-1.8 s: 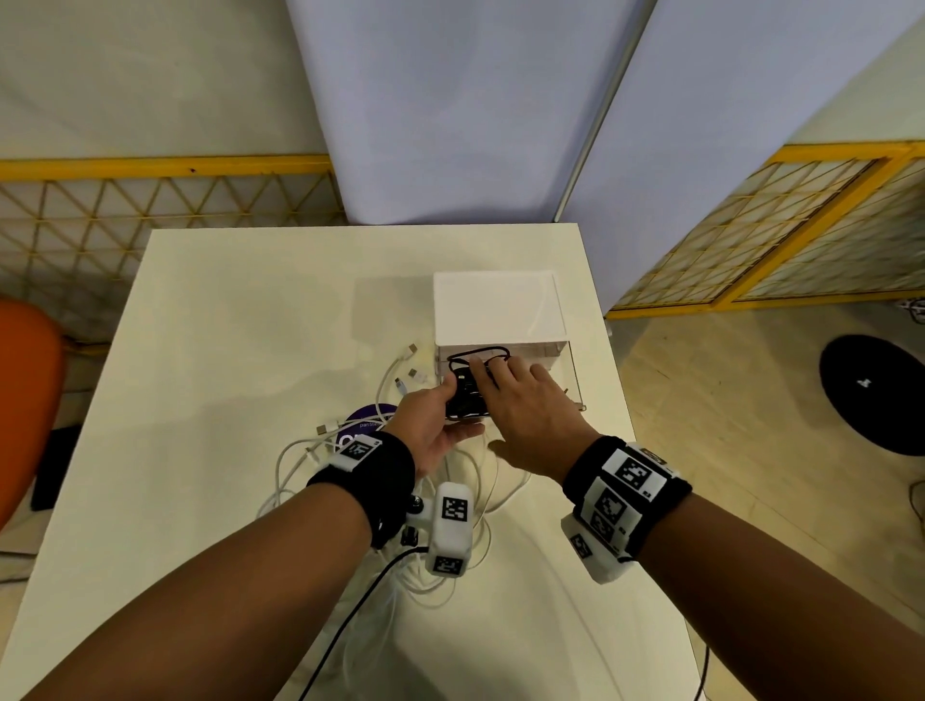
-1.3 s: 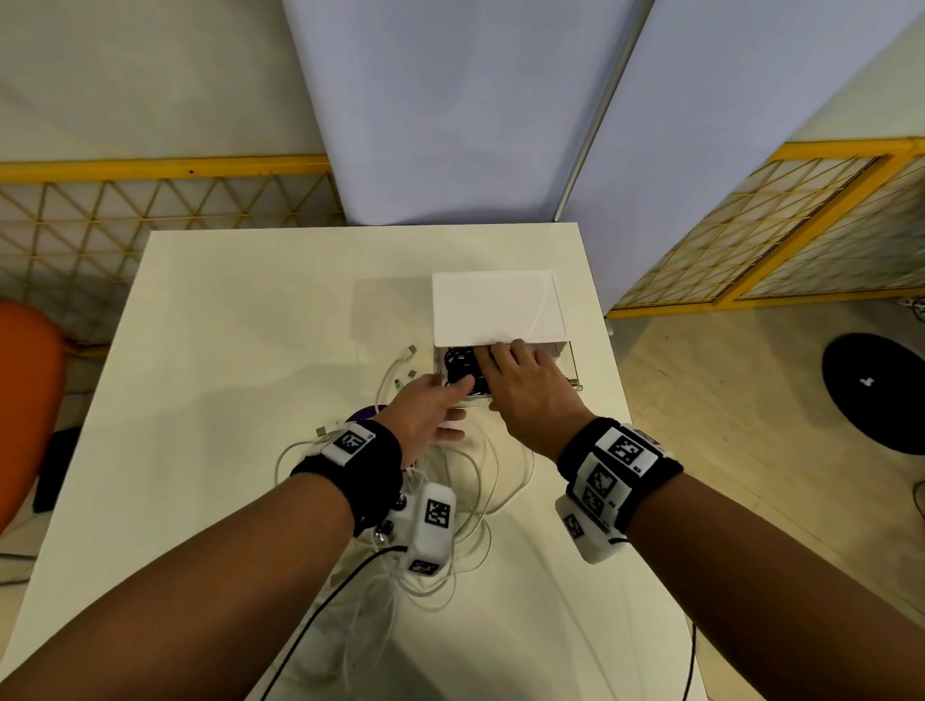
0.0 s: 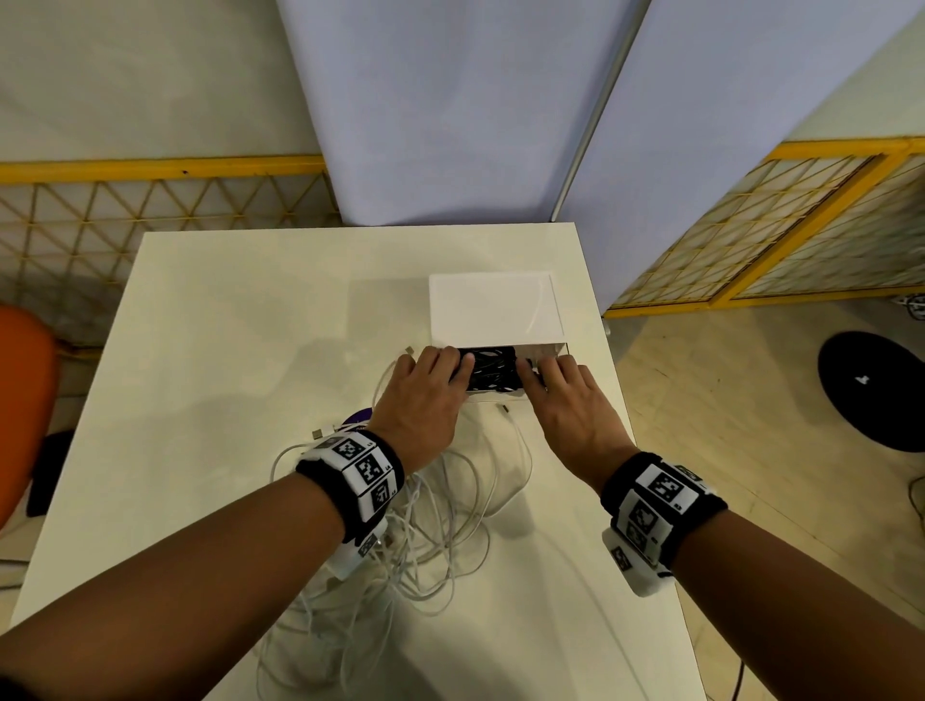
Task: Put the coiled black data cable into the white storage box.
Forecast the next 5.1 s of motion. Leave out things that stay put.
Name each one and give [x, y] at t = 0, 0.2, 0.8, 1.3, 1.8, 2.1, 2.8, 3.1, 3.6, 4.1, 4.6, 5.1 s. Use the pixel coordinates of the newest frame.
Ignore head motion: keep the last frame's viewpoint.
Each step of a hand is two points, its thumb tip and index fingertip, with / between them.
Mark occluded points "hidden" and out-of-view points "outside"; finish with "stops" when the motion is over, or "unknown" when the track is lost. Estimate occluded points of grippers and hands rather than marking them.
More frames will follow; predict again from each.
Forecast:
coiled black data cable: [493, 369] [497, 364] [495, 362] [494, 360] [489, 365] [487, 369] [495, 358] [493, 356] [496, 357] [479, 358] [474, 365] [469, 358]
left hand: [453, 401]/[462, 361] [445, 402]/[464, 360] [447, 390]/[469, 365] [432, 392]/[463, 361] [420, 407]/[456, 368] [423, 414]/[459, 376] [438, 391]/[459, 365] [440, 387]/[459, 361] [448, 378]/[454, 356] [464, 344]/[454, 295] [455, 334]/[454, 297] [460, 336]/[455, 298]
right hand: [552, 400]/[532, 363] [559, 396]/[535, 364] [552, 376]/[525, 339] [555, 385]/[537, 364] [550, 391]/[533, 373] [549, 400]/[530, 373] [554, 382]/[537, 364] [550, 377]/[527, 343] [565, 381]/[542, 369] [529, 382]/[511, 376] [532, 388]/[515, 386] [525, 380]/[509, 362]

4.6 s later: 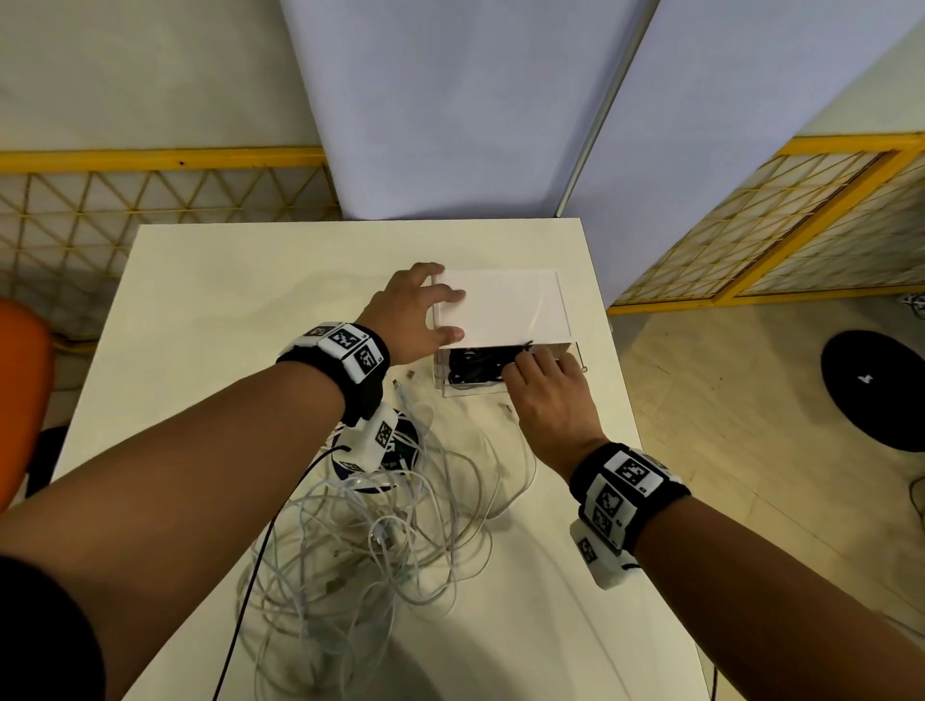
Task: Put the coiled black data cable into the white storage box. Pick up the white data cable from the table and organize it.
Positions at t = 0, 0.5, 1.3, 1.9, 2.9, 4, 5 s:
coiled black data cable: [478, 364] [473, 357] [492, 356] [499, 349] stops
tangle of white cables: [371, 542] [371, 542] [371, 542] [371, 542] [371, 542] [371, 542] [306, 574]
left hand: [458, 332]/[458, 294] [463, 334]/[459, 296] [467, 359]/[457, 298] [467, 361]/[457, 298] [465, 359]/[458, 295] [447, 363]/[457, 296] [329, 564]/[280, 494]
right hand: [537, 389]/[520, 386] [530, 380]/[514, 362] [511, 367]/[525, 356] [499, 363]/[495, 373] [500, 364]/[498, 368] [507, 363]/[503, 370] [388, 531]/[434, 495]

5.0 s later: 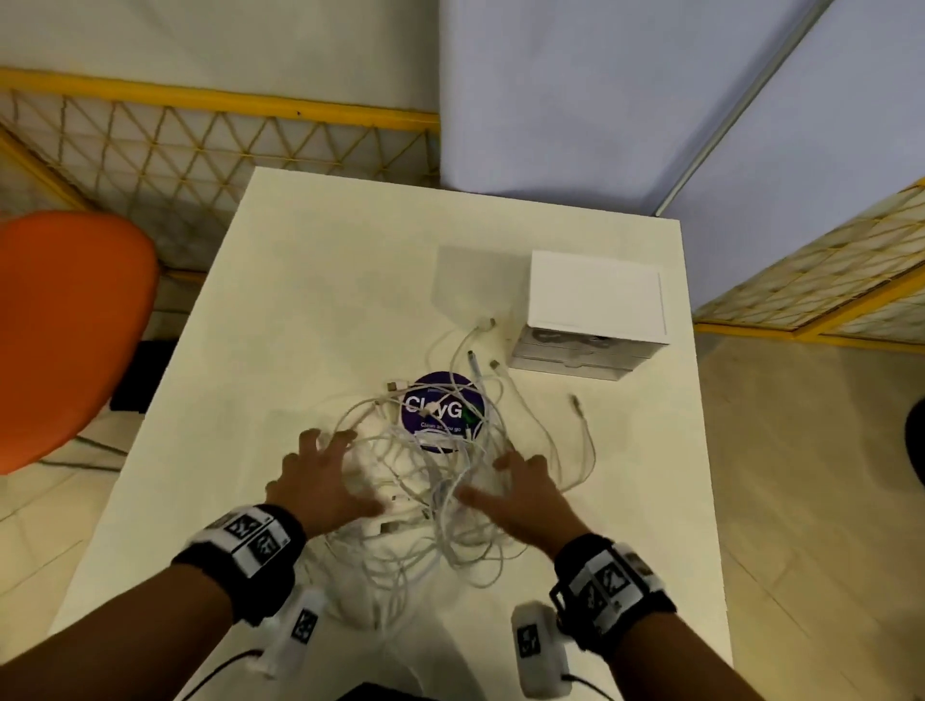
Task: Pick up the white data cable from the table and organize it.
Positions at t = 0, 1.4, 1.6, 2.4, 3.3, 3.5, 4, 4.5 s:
tangle of white cables: [416, 499] [305, 557] [303, 555] [343, 623] stops
white USB data cable: hidden [470, 491] [470, 491] [494, 460] [350, 553] [305, 601] [134, 598] outside
left hand: [390, 507]/[351, 434] [306, 507]/[304, 507] [310, 518]/[298, 524] [262, 487]/[249, 468] [354, 421]/[401, 490] [362, 374]/[374, 436] unknown
right hand: [453, 488]/[494, 466] [439, 535]/[446, 539] [424, 546]/[448, 549] [535, 482]/[548, 468] [444, 534]/[424, 562] [419, 614]/[402, 649] [495, 535]/[490, 578] [412, 506]/[417, 548]

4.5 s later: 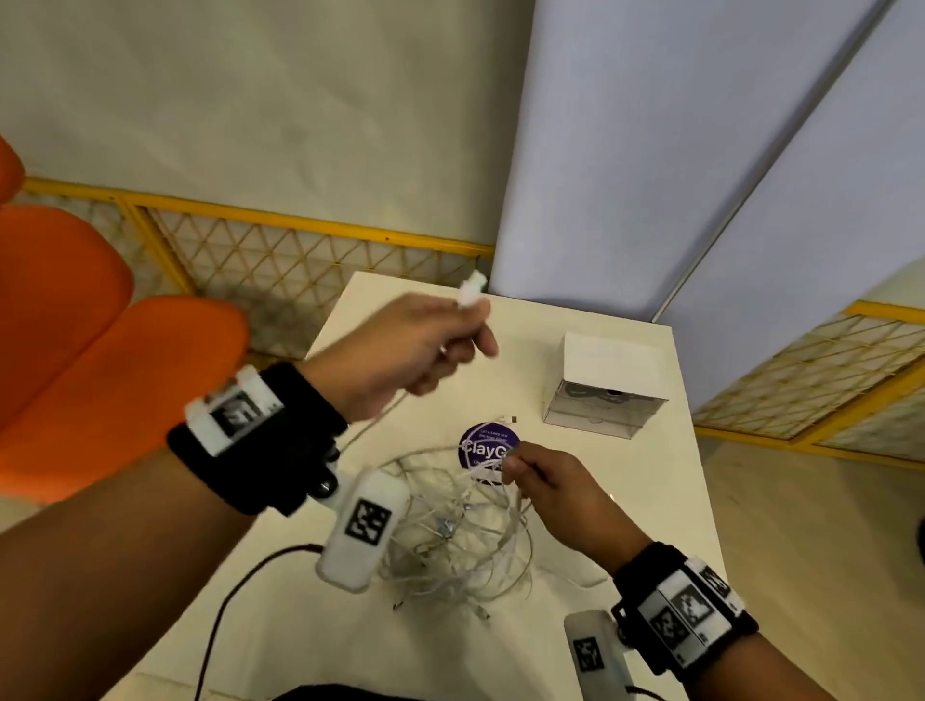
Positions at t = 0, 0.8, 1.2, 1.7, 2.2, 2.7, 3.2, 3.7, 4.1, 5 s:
tangle of white cables: [457, 532] [457, 532] [457, 532] [457, 532] [457, 532] [445, 520] [436, 543] [428, 536] [431, 537] [437, 539]
white USB data cable: [383, 413] [420, 374] [397, 306] [425, 419] [446, 402] [422, 398] [408, 418] [410, 414] [405, 422] [426, 417]
left hand: [483, 306]/[487, 354] [439, 248]/[405, 299] [310, 95]/[305, 175] [473, 427]/[445, 457] [468, 386]/[439, 428] [437, 372]/[424, 416] [453, 400]/[455, 435] [460, 399]/[467, 435] [443, 392]/[449, 421] [419, 404]/[400, 414]
right hand: [506, 458]/[508, 486] [500, 441]/[493, 473] [498, 484]/[490, 511] [476, 438]/[468, 470] [478, 456]/[466, 481] [466, 471]/[475, 456] [432, 515]/[433, 514] [425, 518]/[428, 517] [425, 507]/[426, 520] [489, 488]/[491, 469]

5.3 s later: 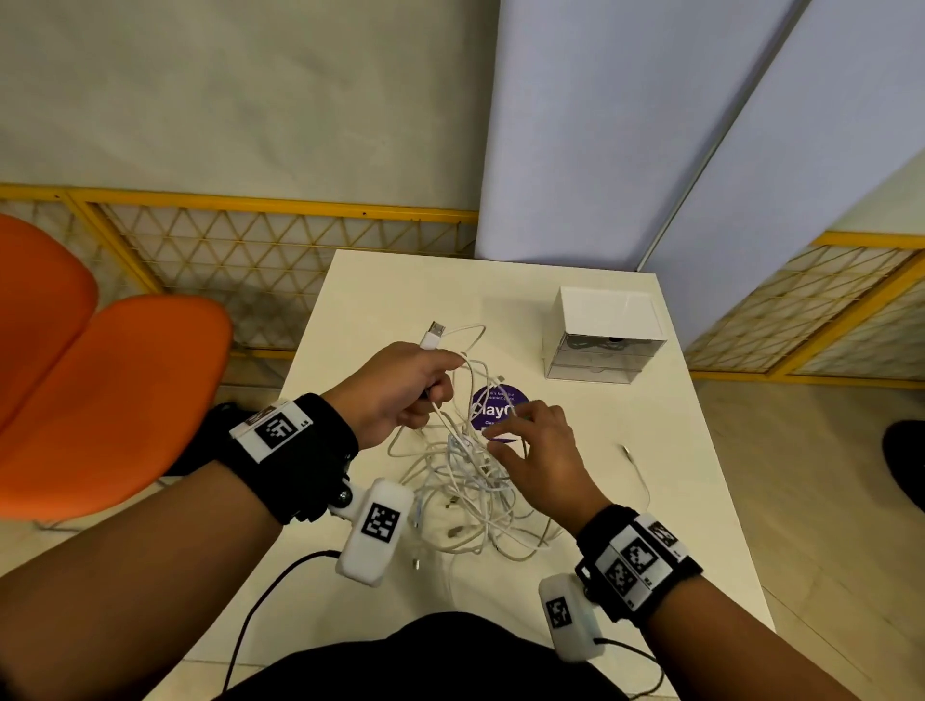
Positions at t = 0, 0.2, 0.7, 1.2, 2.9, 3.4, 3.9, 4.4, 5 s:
white USB data cable: [462, 376] [469, 374] [452, 353] [486, 339] [523, 384] [457, 451] [355, 484] [371, 463] [387, 458]
white USB data cable: [642, 477] [642, 477] [642, 477] [642, 477] [642, 477] [642, 477] [642, 477] [659, 446] [646, 403]
left hand: [457, 362]/[431, 376] [467, 365]/[442, 388] [440, 352]/[409, 352] [365, 283]/[394, 324] [157, 125]/[166, 217] [60, 112]/[80, 199] [296, 191]/[322, 249] [374, 243]/[339, 310] [421, 294]/[409, 327]
right hand: [489, 443]/[484, 432] [463, 444]/[454, 414] [503, 408]/[513, 417] [693, 479]/[693, 483] [856, 491]/[860, 554] unknown

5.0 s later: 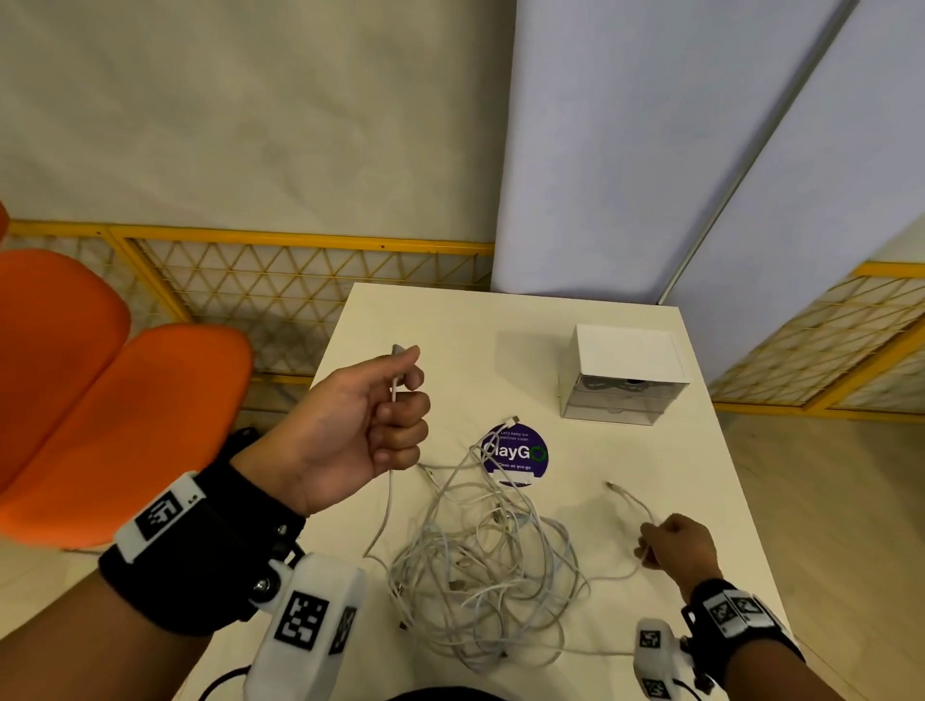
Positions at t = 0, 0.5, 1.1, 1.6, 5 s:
white USB data cable: [380, 532] [440, 492] [483, 467] [395, 414] [518, 398]
white USB data cable: [643, 542] [604, 501] [508, 418] [455, 410] [527, 412]
left hand: [421, 354]/[408, 389] [454, 373]/[451, 400] [510, 340]/[517, 385] [397, 139]/[383, 229] unknown
right hand: [647, 535]/[653, 546] [602, 439]/[582, 450] [524, 397]/[514, 436] [514, 454]/[515, 500] [697, 514]/[745, 577]

